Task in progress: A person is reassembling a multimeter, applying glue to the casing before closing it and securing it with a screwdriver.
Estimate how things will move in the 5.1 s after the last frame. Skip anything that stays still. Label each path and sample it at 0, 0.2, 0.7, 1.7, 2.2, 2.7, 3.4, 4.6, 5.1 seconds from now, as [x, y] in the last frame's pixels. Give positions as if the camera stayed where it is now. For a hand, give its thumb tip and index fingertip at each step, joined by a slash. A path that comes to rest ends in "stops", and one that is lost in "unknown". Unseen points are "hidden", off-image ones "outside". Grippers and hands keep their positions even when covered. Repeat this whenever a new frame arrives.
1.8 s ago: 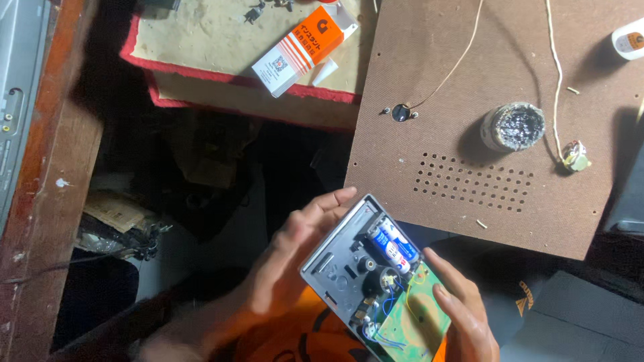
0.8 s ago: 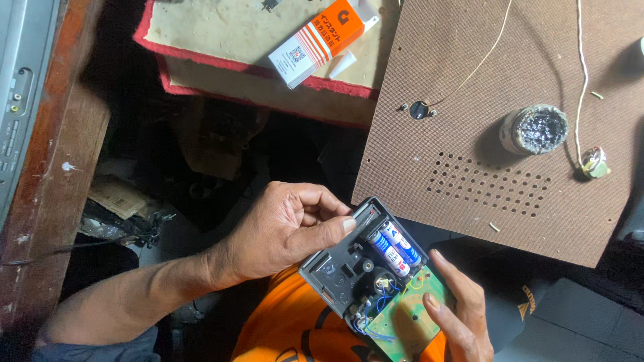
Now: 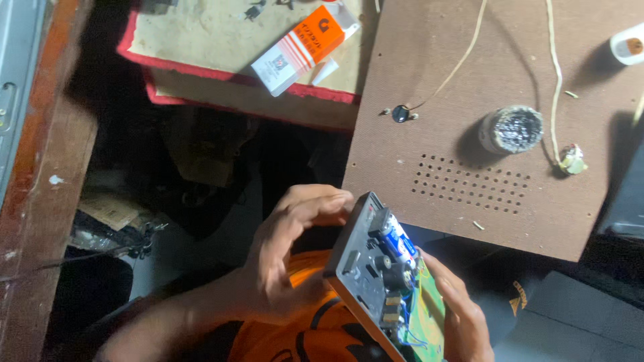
open gray multimeter with batteries and green circuit board: [388, 286] [394, 283] [393, 284] [379, 269] [362, 267] [331, 269] [329, 290] hidden hidden
small white glue bottle: [629, 45] [629, 45] [629, 45] [629, 45] [629, 45] [629, 45] outside [436, 224] [419, 221]
left hand: [336, 262]/[342, 205] [349, 288]/[348, 203] [360, 296]/[360, 206] [331, 339]/[346, 181] [316, 315]/[338, 172] [290, 296]/[336, 168] [292, 316]/[339, 187] unknown
right hand: [443, 349]/[442, 281] outside/[442, 277] [445, 355]/[435, 287] [414, 317]/[430, 267] [410, 309]/[415, 261] outside [622, 43]/outside [442, 232]/[443, 221] [435, 230]/[425, 216]

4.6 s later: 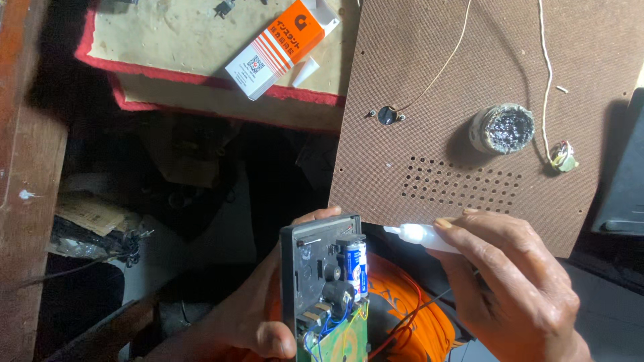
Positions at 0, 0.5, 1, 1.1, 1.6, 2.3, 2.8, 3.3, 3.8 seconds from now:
small white glue bottle: [433, 237] [416, 234] [406, 233] [408, 233] [406, 237] [413, 243] [413, 242] [408, 237] [479, 250]
right hand: [440, 244]/[440, 234] [432, 243]/[422, 228] [427, 245]/[405, 229] [424, 248]/[401, 230] [404, 265]/[391, 245] [414, 271]/[403, 259] [411, 269]/[402, 258] [413, 274]/[400, 251] [472, 258]/[476, 265]

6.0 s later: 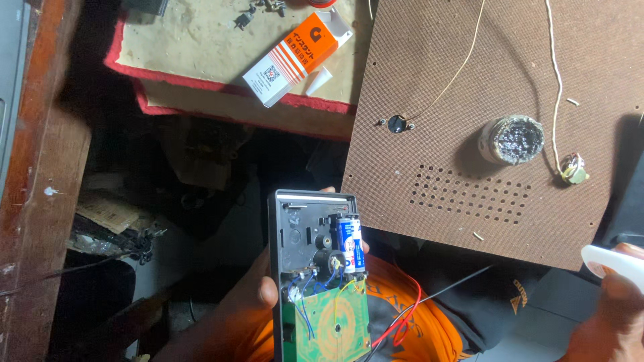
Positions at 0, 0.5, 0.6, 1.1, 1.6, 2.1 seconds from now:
left hand: [276, 330]/[334, 234] outside/[325, 247] [289, 314]/[325, 201] [299, 323]/[324, 202] [293, 332]/[323, 208] [282, 317]/[313, 203]

